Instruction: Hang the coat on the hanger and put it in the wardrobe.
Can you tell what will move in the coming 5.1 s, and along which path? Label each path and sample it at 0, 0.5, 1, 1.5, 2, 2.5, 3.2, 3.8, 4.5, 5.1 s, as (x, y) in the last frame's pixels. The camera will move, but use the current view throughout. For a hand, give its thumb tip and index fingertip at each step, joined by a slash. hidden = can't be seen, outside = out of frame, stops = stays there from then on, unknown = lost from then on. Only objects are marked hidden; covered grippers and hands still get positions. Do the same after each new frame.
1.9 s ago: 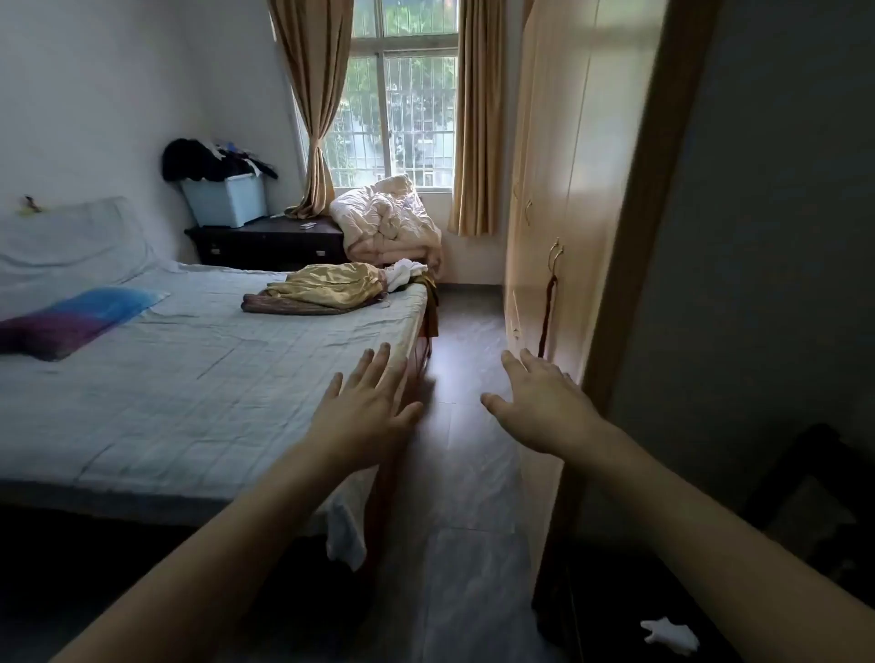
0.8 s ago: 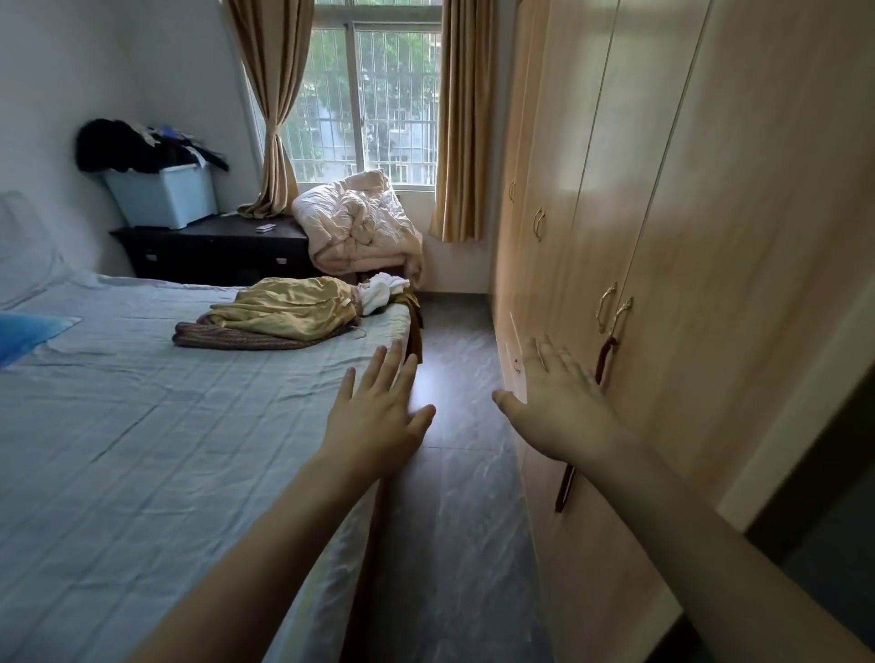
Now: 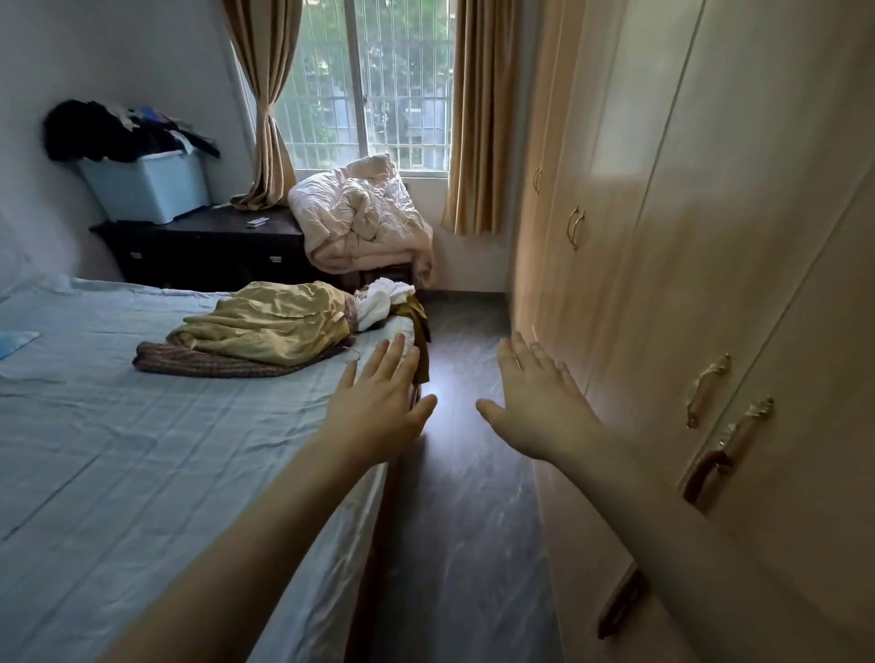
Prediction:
left hand: (432, 389)/(415, 337) (408, 296)/(397, 268) (427, 264)/(418, 243) (455, 228)/(447, 213) (456, 210)/(450, 198) (455, 193)/(450, 183) (464, 183)/(459, 174) (446, 173)/(441, 165) (390, 178)/(378, 173) (381, 181)/(369, 178)
right hand: (477, 392)/(502, 332) (436, 289)/(455, 252) (448, 258)/(461, 235) (472, 223)/(480, 205) (467, 209)/(473, 194) (469, 192)/(477, 180) (474, 179)/(479, 169) (455, 170)/(456, 162) (395, 173)/(387, 166) (380, 179)/(366, 174)

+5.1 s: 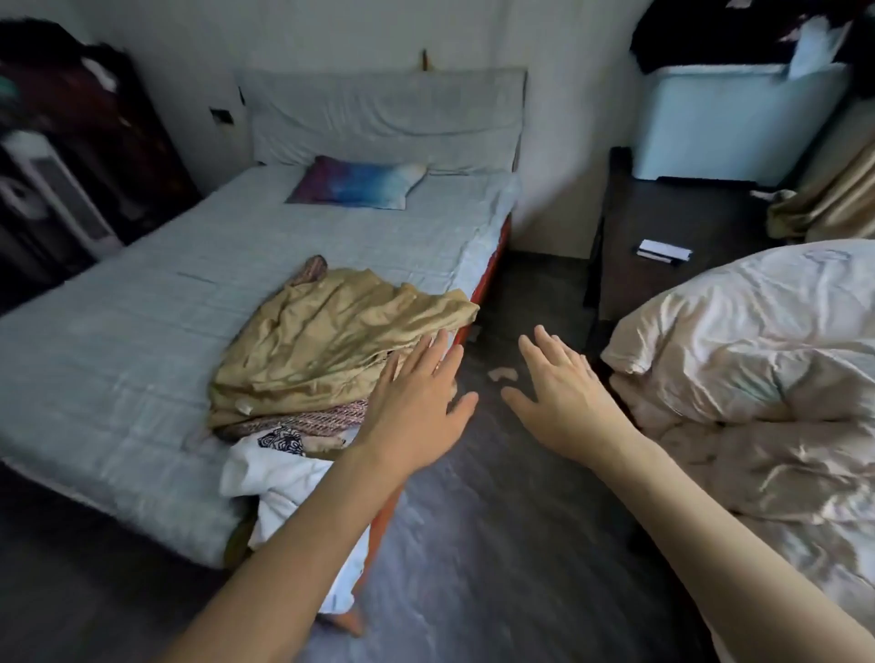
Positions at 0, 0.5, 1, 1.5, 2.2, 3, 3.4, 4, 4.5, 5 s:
left hand: (472, 388)/(459, 337) (473, 330)/(457, 292) (455, 246)/(444, 220) (405, 215)/(390, 197) (310, 260)/(279, 259) (258, 339)/(234, 359) (272, 400)/(257, 420) (284, 411)/(268, 426) (289, 389)/(270, 396) (263, 306)/(250, 314)
right hand: (503, 384)/(523, 328) (496, 323)/(504, 278) (465, 233)/(471, 202) (416, 198)/(413, 177) (309, 232)/(287, 222) (255, 302)/(229, 303) (249, 362)/(222, 369) (252, 401)/(227, 411) (242, 368)/(238, 375) (265, 276)/(253, 271)

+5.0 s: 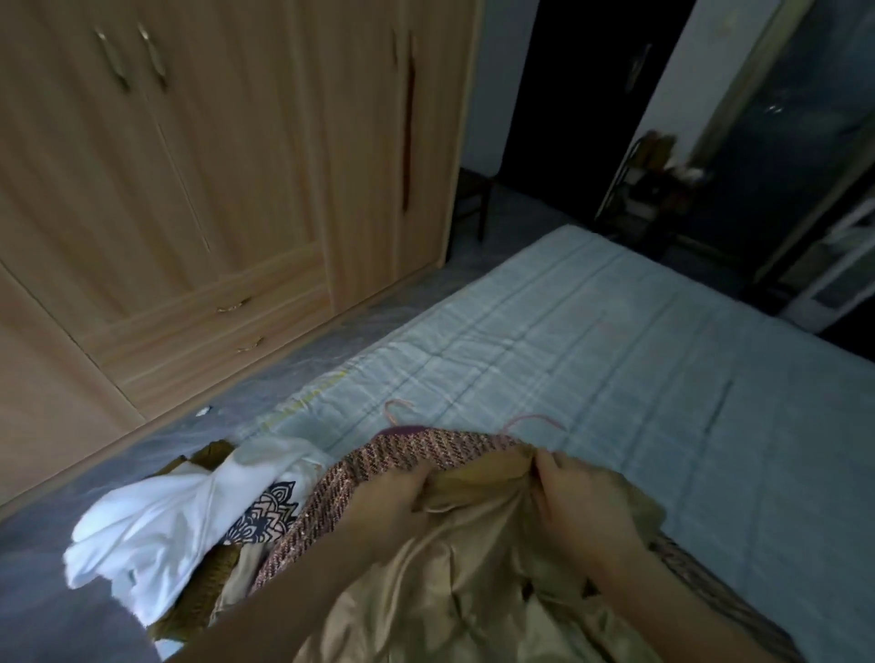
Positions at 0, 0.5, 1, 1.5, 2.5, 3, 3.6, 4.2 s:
khaki satin coat on a pink hanger: (485, 581) (691, 405) (538, 296) (543, 333) (703, 562) (672, 613) hidden hidden
left hand: (441, 507)/(438, 481) (651, 87)/(648, 68) outside outside unknown
right hand: (539, 521)/(542, 494) outside outside outside outside unknown

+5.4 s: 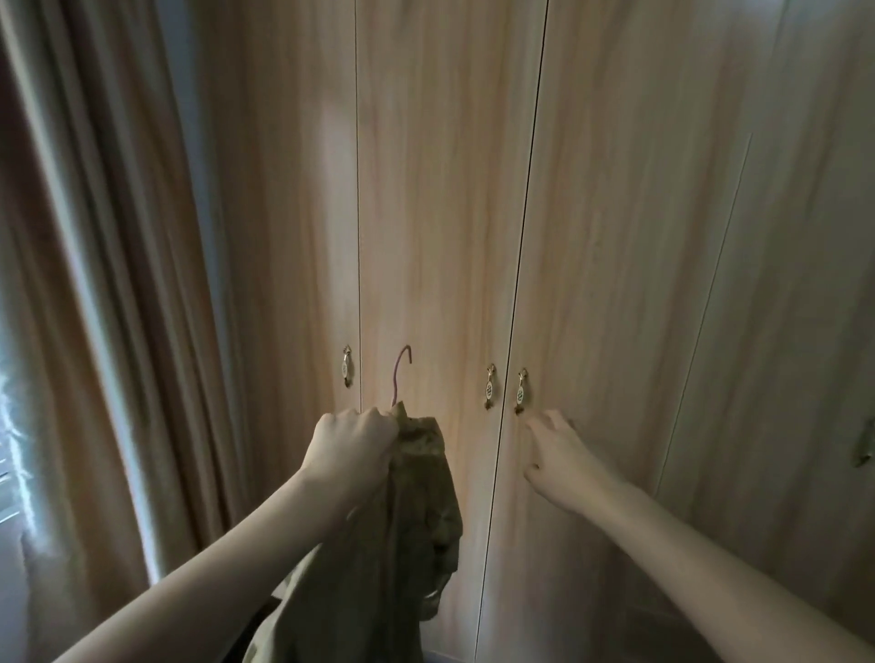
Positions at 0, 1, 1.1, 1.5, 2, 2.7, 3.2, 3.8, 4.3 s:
khaki satin coat on a pink hanger: (376, 561) (436, 441) (438, 441) (445, 429) (454, 457) (575, 554) (654, 561) (630, 561) (589, 525)
wooden wardrobe door (right-hinged): (608, 342) (608, 342) (608, 342) (597, 344) (600, 366) (708, 428) (749, 409) (766, 376) (766, 376)
left hand: (387, 423)/(385, 428) (458, 401)/(456, 399) (462, 401)/(460, 397) (459, 403)/(452, 400) (475, 422)/(471, 421) (586, 482)/(573, 476) (640, 492)/(618, 490) (640, 473)/(633, 476) (608, 430)/(602, 443)
right hand: (534, 467)/(526, 422) (506, 409)/(519, 400) (508, 398)/(523, 389) (520, 385)/(523, 393) (531, 420)/(532, 421) (710, 519)/(706, 521) (819, 541)/(804, 539) (672, 464)/(679, 496) (590, 451)/(594, 447)

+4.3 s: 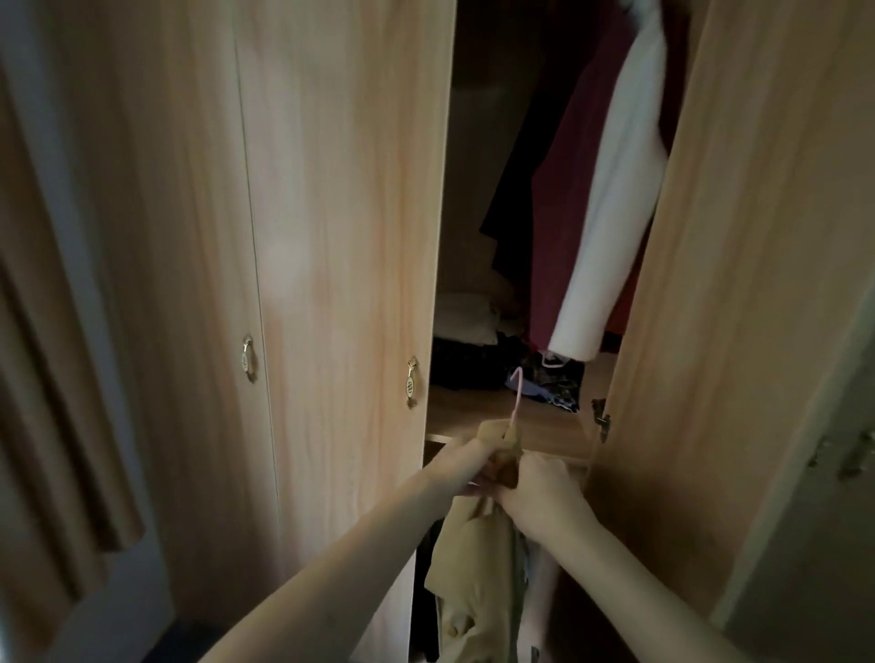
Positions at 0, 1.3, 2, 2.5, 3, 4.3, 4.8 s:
khaki satin coat on a pink hanger: (476, 574) (394, 425) (208, 553) (55, 523) (56, 545) (426, 287) (477, 211)
wooden wardrobe door (left-hinged): (344, 328) (342, 310) (231, 335) (175, 312) (141, 312) (235, 177) (235, 177)
left hand: (512, 449)/(506, 463) (410, 380)/(409, 386) (178, 450)/(184, 452) (58, 451)/(78, 440) (64, 509)/(97, 473) (455, 209)/(459, 209) (482, 115)/(486, 117)
right hand: (484, 478)/(494, 470) (431, 404)/(432, 401) (273, 493)/(275, 498) (170, 470)/(173, 481) (176, 449)/(183, 451) (465, 209)/(472, 198) (532, 113)/(528, 107)

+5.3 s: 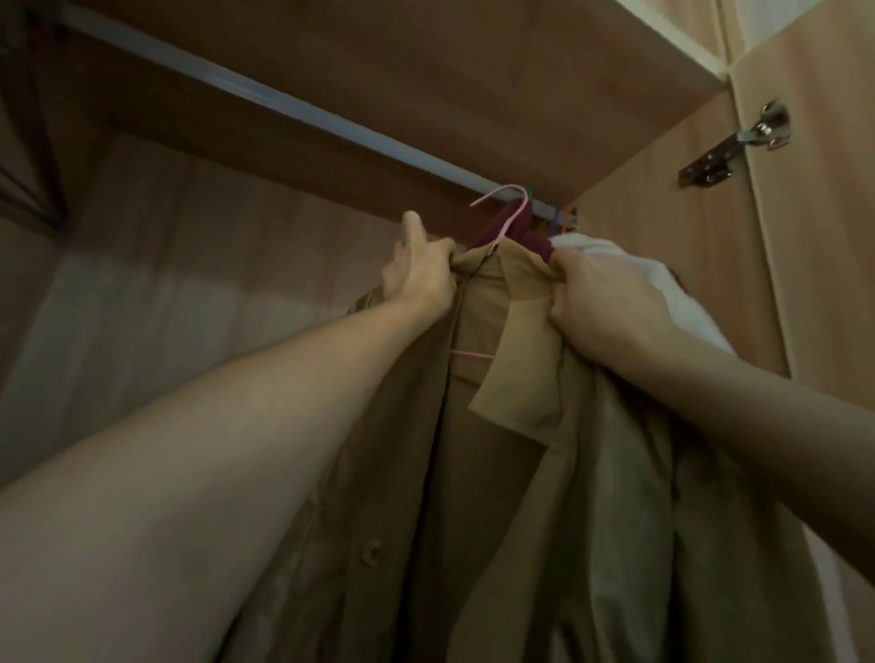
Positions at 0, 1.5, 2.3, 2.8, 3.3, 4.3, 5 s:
khaki satin coat on a pink hanger: (506, 478) (493, 463) outside outside outside hidden hidden
left hand: (445, 259)/(442, 259) (384, 486)/(398, 438) outside unknown
right hand: (563, 279)/(557, 278) (399, 460)/(422, 413) outside unknown

